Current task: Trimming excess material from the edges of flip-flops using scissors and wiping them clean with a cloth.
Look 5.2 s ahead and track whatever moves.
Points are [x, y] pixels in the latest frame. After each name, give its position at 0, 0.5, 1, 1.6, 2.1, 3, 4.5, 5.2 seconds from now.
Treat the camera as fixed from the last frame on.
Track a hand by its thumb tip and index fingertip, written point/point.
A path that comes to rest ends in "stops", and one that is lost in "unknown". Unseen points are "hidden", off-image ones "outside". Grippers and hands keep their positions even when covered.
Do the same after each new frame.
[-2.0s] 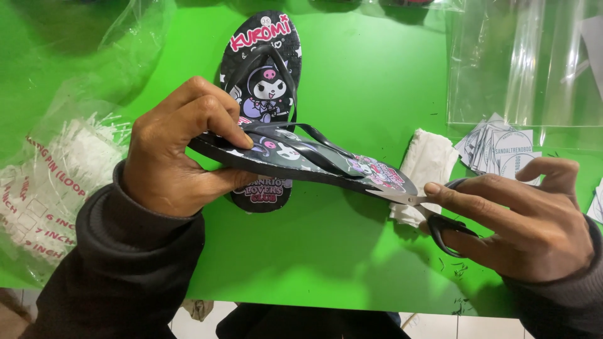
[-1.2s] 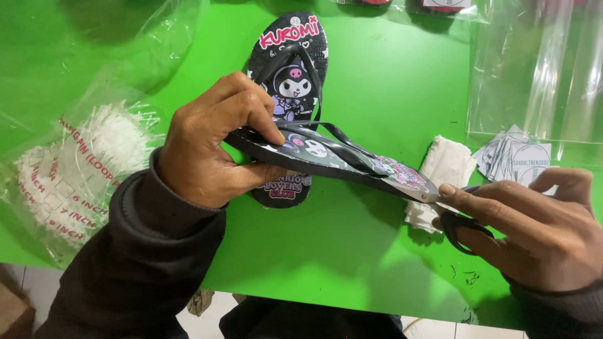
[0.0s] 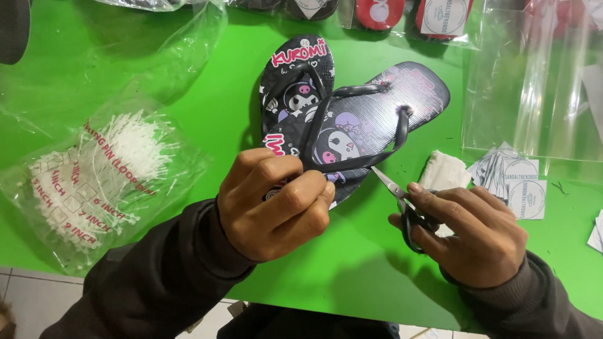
black Kuromi flip-flop: [353, 132] [352, 131] [349, 131] [375, 176] [375, 183] [367, 146] [340, 173] [354, 222]
black-handled scissors: [405, 201] [406, 199] [390, 212] [409, 204] [409, 211] [453, 205] [483, 169] [413, 202]
left hand: [325, 182]/[323, 198] [322, 178]/[322, 193] [317, 178]/[315, 192] [338, 195]/[321, 174] [339, 203]/[325, 182] [330, 188]/[324, 199] [297, 145]/[290, 114] [333, 189]/[334, 161]
right hand: [394, 214]/[412, 193] [400, 214]/[413, 194] [383, 232]/[399, 202] [413, 215]/[423, 188] [415, 222]/[419, 194] [434, 216]/[455, 174] [460, 197]/[477, 154] [414, 225]/[415, 189]

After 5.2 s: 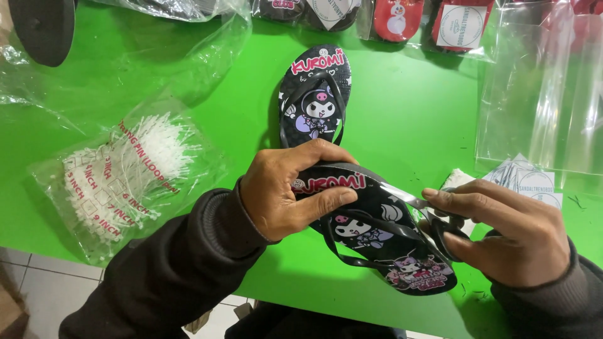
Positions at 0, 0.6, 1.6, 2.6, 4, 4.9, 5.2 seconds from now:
black Kuromi flip-flop: [370, 226] [371, 226] [371, 217] [344, 176] [346, 174] [347, 172] [346, 154]
black-handled scissors: [427, 210] [428, 209] [428, 206] [452, 224] [436, 224] [441, 206] [468, 188]
left hand: [351, 194]/[352, 166] [352, 194]/[351, 166] [348, 186]/[344, 159] [294, 148]/[287, 137] [280, 146]/[283, 139] [269, 143]/[280, 129] [285, 117]/[280, 74]
right hand: [427, 233]/[430, 197] [439, 229]/[433, 198] [441, 221]/[429, 189] [463, 244]/[462, 209] [451, 244]/[441, 212] [438, 233]/[444, 191] [458, 227]/[463, 180]

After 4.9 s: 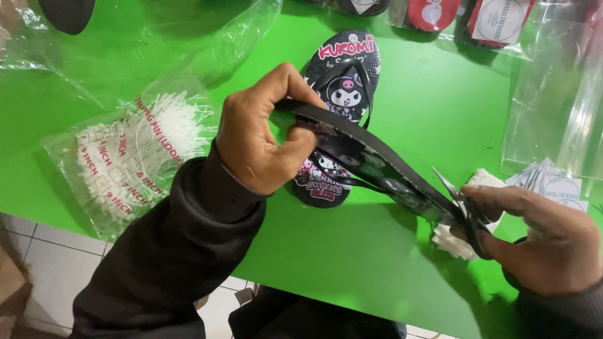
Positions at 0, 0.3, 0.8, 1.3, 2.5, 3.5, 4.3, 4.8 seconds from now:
black Kuromi flip-flop: [372, 165] [371, 145] [364, 149] [359, 141] [384, 154] [426, 117] stops
black Kuromi flip-flop: [337, 108] [337, 108] [337, 108] [337, 108] [337, 108] [338, 118] [395, 218] [404, 201]
black-handled scissors: [464, 205] [495, 189] [487, 179] [454, 224] [472, 208] [473, 176] [499, 177] [540, 174]
left hand: [297, 129]/[311, 114] [319, 102]/[315, 56] [320, 88]/[312, 51] [302, 75]/[299, 59] [380, 75]/[359, 62] [374, 113]/[327, 47] [420, 233]/[423, 145] [369, 223]/[395, 164]
right hand: [458, 233]/[470, 190] [481, 228]/[490, 180] [477, 214]/[485, 172] [460, 227]/[474, 205] [492, 228]/[489, 205] [473, 212]/[484, 169] [471, 212]/[491, 169] [496, 205]/[521, 165]

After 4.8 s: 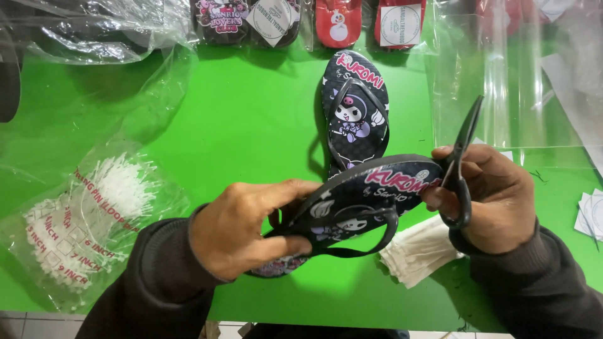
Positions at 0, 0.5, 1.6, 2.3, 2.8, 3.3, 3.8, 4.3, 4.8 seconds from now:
black Kuromi flip-flop: [344, 212] [315, 196] [317, 213] [316, 214] stops
black-handled scissors: [457, 162] [410, 185] [405, 211] [401, 214] stops
left hand: [309, 242]/[319, 181] [296, 196]/[297, 168] [325, 205]/[293, 189] [325, 206]/[293, 190] stops
right hand: [429, 198]/[439, 157] [409, 219]/[413, 174] [422, 223]/[413, 197] [414, 220]/[404, 200] stops

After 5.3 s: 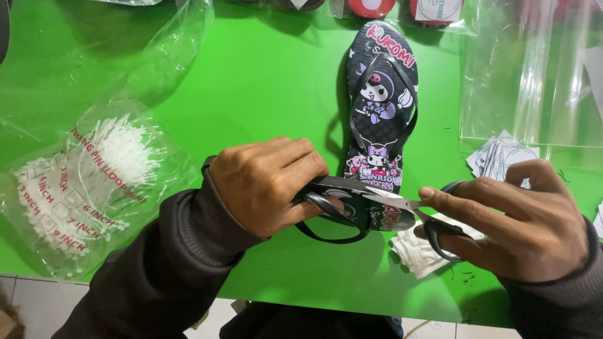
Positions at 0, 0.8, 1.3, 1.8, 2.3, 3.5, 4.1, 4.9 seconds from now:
black Kuromi flip-flop: [325, 201] [310, 201] [308, 204] [309, 202] [307, 203] stops
black-handled scissors: [416, 207] [421, 240] [417, 244] [415, 247] [410, 249] [404, 248] [401, 245] [396, 244]
left hand: [350, 198]/[314, 178] [342, 193]/[312, 202] [329, 187]/[312, 210] [330, 189]/[314, 211] [329, 190]/[313, 214] [330, 189]/[312, 216] [332, 192]/[313, 215] [335, 195]/[317, 214]
right hand: [428, 220]/[427, 192] [431, 261]/[427, 227] [436, 265]/[424, 234] [433, 273]/[425, 237] [428, 273]/[419, 238] [420, 274]/[414, 236] [415, 274]/[408, 238] [408, 269]/[401, 236]

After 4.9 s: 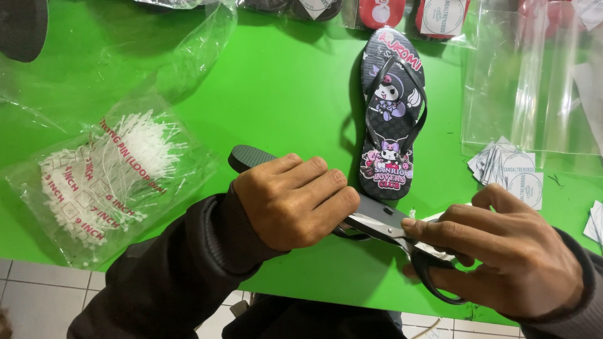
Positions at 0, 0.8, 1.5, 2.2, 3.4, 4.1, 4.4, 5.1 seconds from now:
black-handled scissors: [405, 238] [402, 236] [399, 235] [393, 234] [387, 234] [384, 232] stops
left hand: [354, 184]/[335, 204] [355, 185]/[345, 195] [351, 185]/[351, 193] [350, 185]/[352, 191] [344, 186]/[356, 192] [344, 185]/[356, 191] [344, 187]/[355, 193] [354, 196]/[362, 185]
right hand: [416, 262]/[410, 229] [417, 260]/[407, 227] [412, 256]/[402, 226] [408, 251]/[396, 222] [398, 250]/[389, 220] [397, 250]/[386, 217] [394, 252]/[385, 218] [390, 251]/[382, 217]

